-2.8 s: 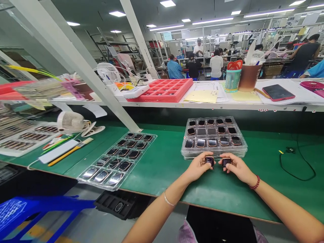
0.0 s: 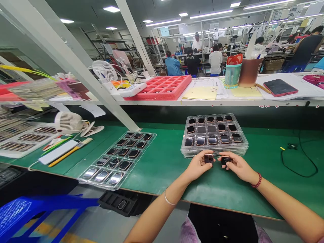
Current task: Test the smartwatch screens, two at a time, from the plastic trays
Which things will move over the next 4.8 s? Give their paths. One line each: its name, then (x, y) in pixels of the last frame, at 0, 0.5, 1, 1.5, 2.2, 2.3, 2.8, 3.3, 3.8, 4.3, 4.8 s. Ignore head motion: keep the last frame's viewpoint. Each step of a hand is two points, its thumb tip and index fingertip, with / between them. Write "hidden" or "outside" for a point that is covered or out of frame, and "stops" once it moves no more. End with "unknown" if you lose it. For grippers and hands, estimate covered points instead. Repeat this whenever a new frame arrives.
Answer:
rose-gold square smartwatch: (209, 159) (208, 159) (209, 160) (208, 160) (209, 159) (211, 160) (211, 157) (209, 128) (203, 120) (202, 122) (203, 123)
rose-gold square smartwatch: (226, 160) (226, 161) (226, 160) (226, 160) (225, 158) (225, 158) (227, 156) (225, 125) (219, 120) (218, 122) (216, 123)
left hand: (214, 165)/(213, 153) (212, 165)/(213, 154) (211, 166)/(214, 153) (213, 165)/(214, 155) (212, 168)/(214, 153) (212, 170)/(214, 153) (212, 167)/(216, 147) (215, 134)/(215, 121) (206, 128)/(208, 114) (206, 127)/(208, 116) (207, 124)/(208, 121)
right hand: (226, 164)/(220, 154) (226, 164)/(219, 155) (226, 165)/(220, 154) (227, 165)/(220, 154) (227, 165)/(220, 151) (228, 166)/(221, 151) (229, 166)/(221, 148) (224, 129)/(219, 118) (218, 124)/(213, 115) (216, 126)/(211, 117) (214, 126)/(210, 119)

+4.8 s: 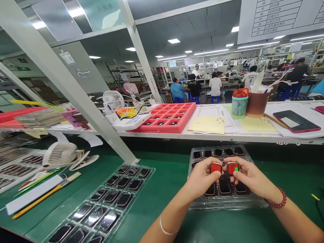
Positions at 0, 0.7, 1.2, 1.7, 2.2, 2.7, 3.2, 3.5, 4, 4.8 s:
rose-gold square smartwatch: (216, 169) (217, 170) (219, 169) (218, 169) (218, 168) (216, 169) (215, 167) (215, 167) (215, 162) (215, 161)
left hand: (223, 173)/(222, 165) (218, 161)/(223, 163) (223, 174)/(225, 161) (225, 170)/(225, 165) (221, 175)/(225, 163) (222, 174)/(223, 163) (219, 174)/(222, 162) (221, 173)/(222, 162) (221, 173)/(219, 154) (220, 171)/(218, 154)
right hand: (231, 173)/(224, 161) (233, 165)/(229, 169) (231, 172)/(227, 164) (231, 173)/(227, 168) (233, 167)/(227, 163) (233, 175)/(226, 163) (233, 174)/(224, 161) (234, 177)/(223, 161) (234, 172)/(228, 153) (231, 171)/(228, 155)

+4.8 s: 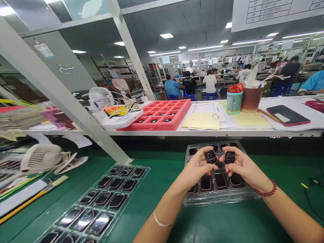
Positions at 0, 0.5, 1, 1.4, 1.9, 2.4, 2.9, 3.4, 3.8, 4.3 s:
rose-gold square smartwatch: (211, 157) (213, 161) (214, 163) (213, 162) (213, 162) (213, 163) (213, 162) (213, 162) (216, 168) hidden
rose-gold square smartwatch: (230, 157) (231, 162) (231, 161) (230, 161) (231, 162) (231, 164) (230, 163) (232, 163) (231, 161) (232, 178)
left hand: (216, 166)/(214, 149) (216, 167)/(219, 153) (217, 168)/(220, 155) (216, 169)/(220, 156) (217, 169)/(220, 156) (215, 169)/(219, 157) (214, 170)/(220, 155) (216, 171)/(218, 152) (212, 179)/(226, 164) unknown
right hand: (227, 166)/(224, 151) (225, 167)/(223, 158) (227, 166)/(224, 158) (226, 167)/(223, 158) (228, 165)/(224, 158) (228, 163)/(223, 160) (228, 171)/(223, 160) (227, 168)/(224, 162) (228, 166)/(223, 158) (238, 174)/(225, 170)

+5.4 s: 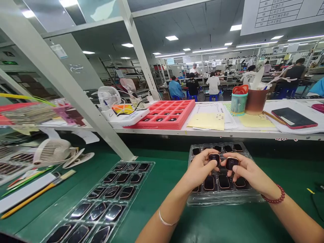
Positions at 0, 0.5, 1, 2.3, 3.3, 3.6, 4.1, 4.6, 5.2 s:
rose-gold square smartwatch: (214, 160) (212, 165) (209, 171) (214, 156) (220, 162) (219, 162) (215, 161) (209, 164) (207, 163)
rose-gold square smartwatch: (232, 164) (239, 169) (249, 176) (233, 160) (231, 163) (231, 162) (231, 162) (222, 164) hidden

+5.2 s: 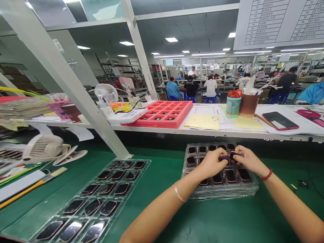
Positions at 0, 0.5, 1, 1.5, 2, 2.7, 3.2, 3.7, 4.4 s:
rose-gold square smartwatch: (224, 159) (208, 161) (208, 159) (208, 164) stops
rose-gold square smartwatch: (234, 157) (223, 160) (221, 160) (224, 164) stops
left hand: (226, 161)/(228, 158) (206, 158)/(212, 150) (209, 166)/(213, 152) (210, 159)/(213, 160) (211, 164)/(213, 159) (212, 165)/(214, 159) (212, 163)/(215, 159) (210, 166)/(213, 157) (212, 163)/(215, 155)
right hand: (232, 155)/(234, 156) (226, 160)/(216, 152) (223, 163)/(216, 153) (223, 160)/(217, 160) (220, 164)/(215, 162) (220, 164)/(216, 162) (220, 164)/(216, 161) (222, 169)/(216, 161) (221, 167)/(215, 160)

